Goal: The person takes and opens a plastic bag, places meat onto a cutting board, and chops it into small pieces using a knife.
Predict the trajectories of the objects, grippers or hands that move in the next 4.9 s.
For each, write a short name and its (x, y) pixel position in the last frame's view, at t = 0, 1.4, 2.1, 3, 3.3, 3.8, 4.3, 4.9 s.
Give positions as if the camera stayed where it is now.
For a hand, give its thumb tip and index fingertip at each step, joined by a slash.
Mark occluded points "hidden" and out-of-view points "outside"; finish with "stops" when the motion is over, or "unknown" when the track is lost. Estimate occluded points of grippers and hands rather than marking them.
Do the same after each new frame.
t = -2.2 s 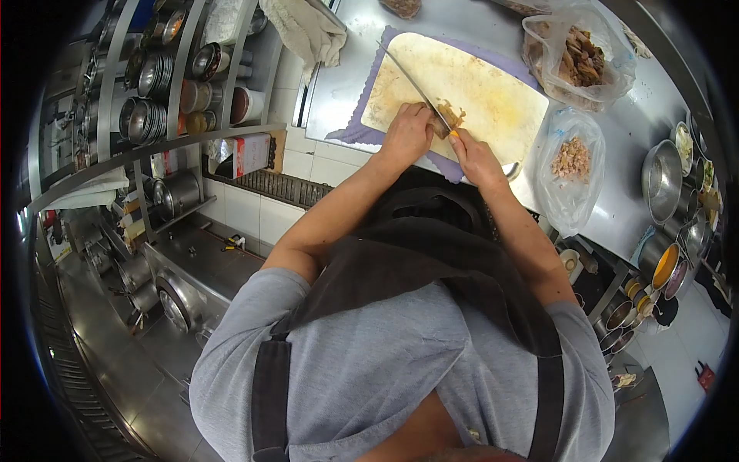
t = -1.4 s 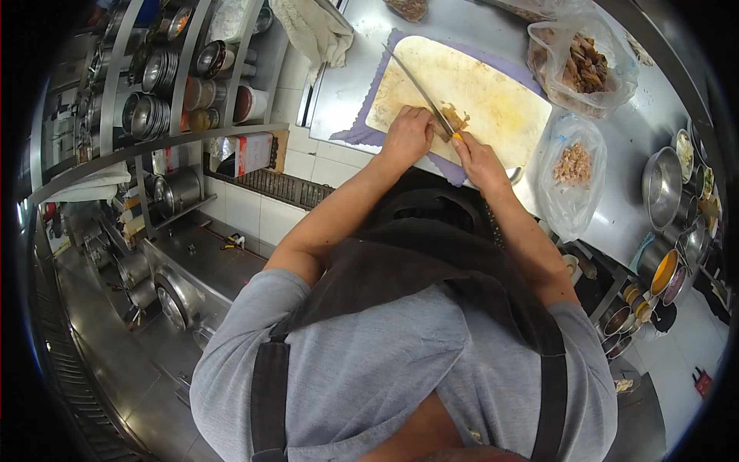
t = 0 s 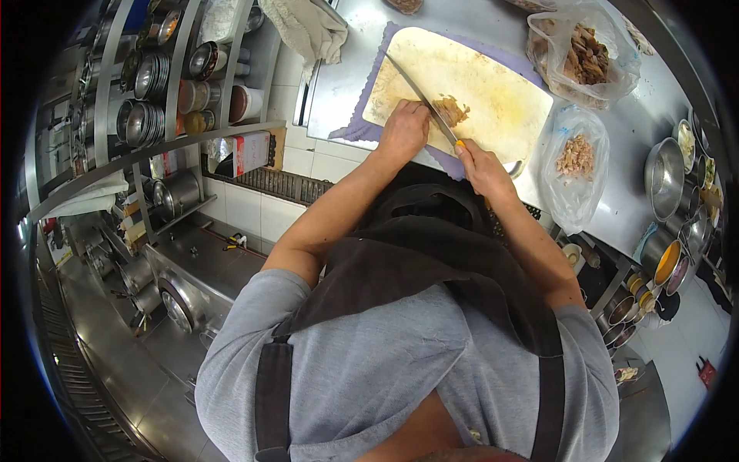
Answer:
long knife with orange handle: (432, 110) (468, 112) (458, 104) (434, 70) (447, 96) (430, 73) (441, 98) (425, 79)
piece of cooked brown meat: (448, 112) (438, 98) stops
left hand: (426, 114)/(426, 112) (433, 107)/(432, 85) (435, 105)/(439, 89) (434, 98)/(436, 90) (429, 96)/(429, 87) (431, 97)/(431, 88) (425, 95)/(426, 89) (430, 95)/(425, 90)
right hand: (459, 144)/(459, 142) (490, 155)/(490, 152) (485, 149)/(485, 146) (459, 105)/(462, 102) (476, 134)/(478, 131) (454, 104)/(457, 101) (473, 137)/(475, 135) (448, 107)/(453, 109)

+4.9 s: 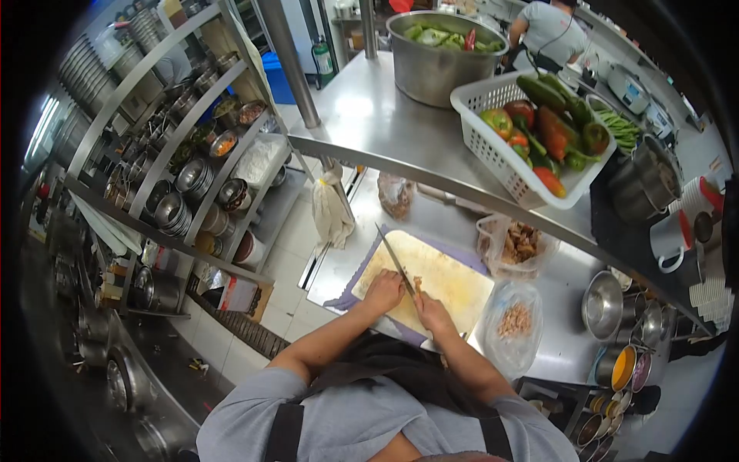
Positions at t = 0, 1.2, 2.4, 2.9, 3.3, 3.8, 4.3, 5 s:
long knife with orange handle: (402, 271) (412, 279) (411, 291) (398, 274) (406, 291) (398, 275) (393, 276) (396, 284)
right hand: (415, 293)/(418, 294) (427, 305)/(429, 307) (430, 317)/(437, 325) (413, 298)/(420, 303) (426, 316)/(433, 324) (413, 300)/(419, 307) (409, 302)/(416, 309) (412, 308)/(418, 317)

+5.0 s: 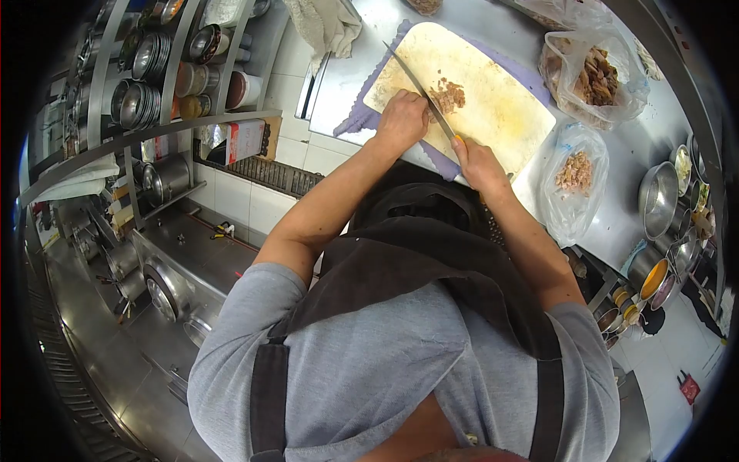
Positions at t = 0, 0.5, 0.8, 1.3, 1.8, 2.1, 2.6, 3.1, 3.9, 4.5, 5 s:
long knife with orange handle: (430, 100) (445, 93) (496, 110) (505, 128) (502, 129) (472, 129) (473, 149) (472, 160) (576, 240) (587, 243) (587, 231)
piece of cooked brown meat: (446, 98) (457, 100) (457, 100) (457, 100) (457, 100) (457, 100) (452, 108) (498, 118) (498, 112) (586, 183) hidden
left hand: (423, 106)/(423, 106) (432, 119)/(430, 109) (431, 85)/(428, 73) (400, 83)/(387, 61) (379, 96)/(370, 82) (370, 95)/(370, 87) (473, 116)/(479, 94) (509, 109)/(516, 95) (495, 118)/(504, 115) (582, 175)/(599, 169) (564, 139)/(586, 127)
right hand: (454, 136)/(460, 146) (471, 133)/(478, 139) (504, 155)/(499, 169) (511, 169)/(511, 178) (505, 170)/(511, 180) (473, 182)/(487, 189) (440, 190)/(457, 180) (454, 184)/(472, 171) (546, 272)/(557, 262) (553, 267)/(565, 262) (552, 262)/(565, 255)

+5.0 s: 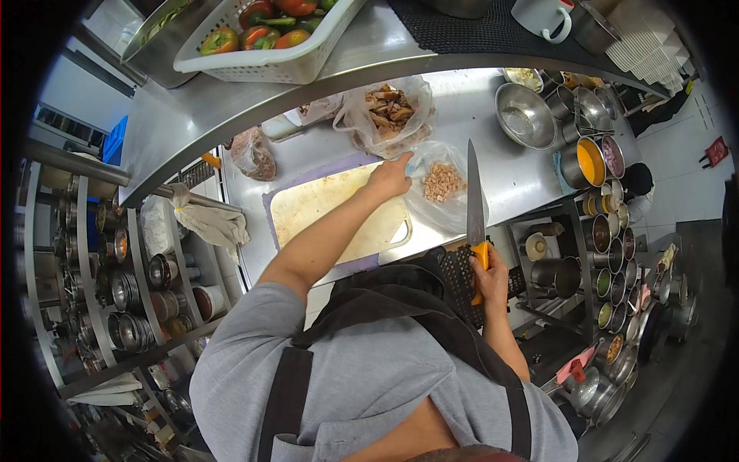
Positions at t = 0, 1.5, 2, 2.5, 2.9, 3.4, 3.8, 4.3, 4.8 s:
long knife with orange handle: (476, 208) (484, 206) (437, 212) (359, 216) (355, 217) (328, 214) (331, 217) (334, 211) (335, 227)
left hand: (401, 175)/(408, 151) (382, 87)/(380, 83) (374, 125)/(375, 120) (342, 227)/(342, 222) (332, 233)/(334, 226) (340, 229)/(339, 226) (337, 231)/(336, 228) stops
right hand: (472, 256)/(481, 240) (488, 254)/(497, 240) (454, 256)/(460, 237) (382, 247)/(383, 230) (376, 243)/(381, 233) (354, 232)/(358, 227) (358, 235)/(362, 230) (358, 230)/(362, 227) (363, 242)/(366, 237)

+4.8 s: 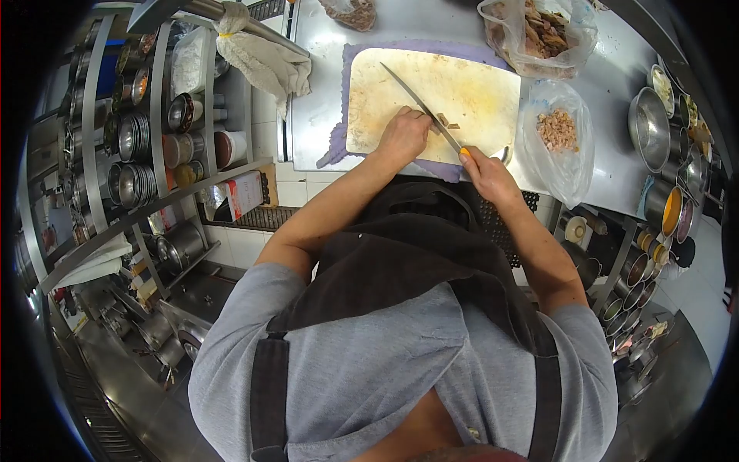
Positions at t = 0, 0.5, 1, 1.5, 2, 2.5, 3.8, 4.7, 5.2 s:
long knife with orange handle: (432, 117) (425, 111) (444, 105) (468, 111) (461, 117) (443, 97) (453, 123) (448, 121) (440, 102)
left hand: (425, 123)/(427, 123) (426, 123)/(425, 121) (429, 123)/(434, 116) (451, 119)/(452, 107) (444, 126)/(445, 113) (441, 118)/(443, 110) (446, 124)/(444, 119) stops
right hand: (461, 151)/(463, 144) (457, 146)/(458, 140) (466, 149)/(465, 146) (481, 153)/(481, 152) (478, 158)/(480, 153) (461, 134)/(463, 132) (472, 167)/(475, 164) (471, 165)/(474, 160) (460, 136)/(463, 136)

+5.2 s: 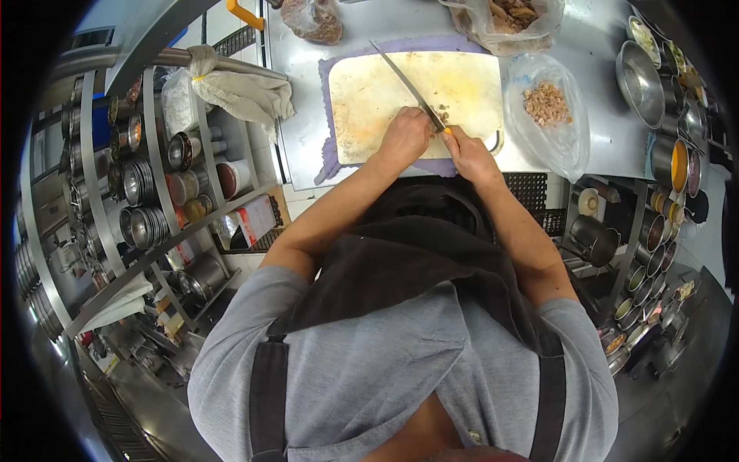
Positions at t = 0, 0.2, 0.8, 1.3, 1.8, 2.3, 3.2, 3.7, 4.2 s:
long knife with orange handle: (420, 99) (429, 109) (429, 96) (469, 99) (449, 133) (463, 117) (464, 120) (455, 116) (456, 117)
larger chunk of cooked meat: hidden hidden hidden hidden hidden hidden hidden outside (461, 11)
left hand: (426, 122)/(428, 119) (425, 125)/(427, 123) (420, 121)/(420, 119) (431, 98)/(430, 93) (506, 20)/(510, 19) outside outside outside (459, 2)/outside
right hand: (446, 130)/(450, 128) (456, 144)/(459, 142) (451, 128)/(453, 123) (486, 137)/(482, 145) (479, 172)/(477, 160) (486, 163)/(487, 150) (487, 163)/(488, 148) (482, 165)/(484, 150) (480, 165)/(485, 151)

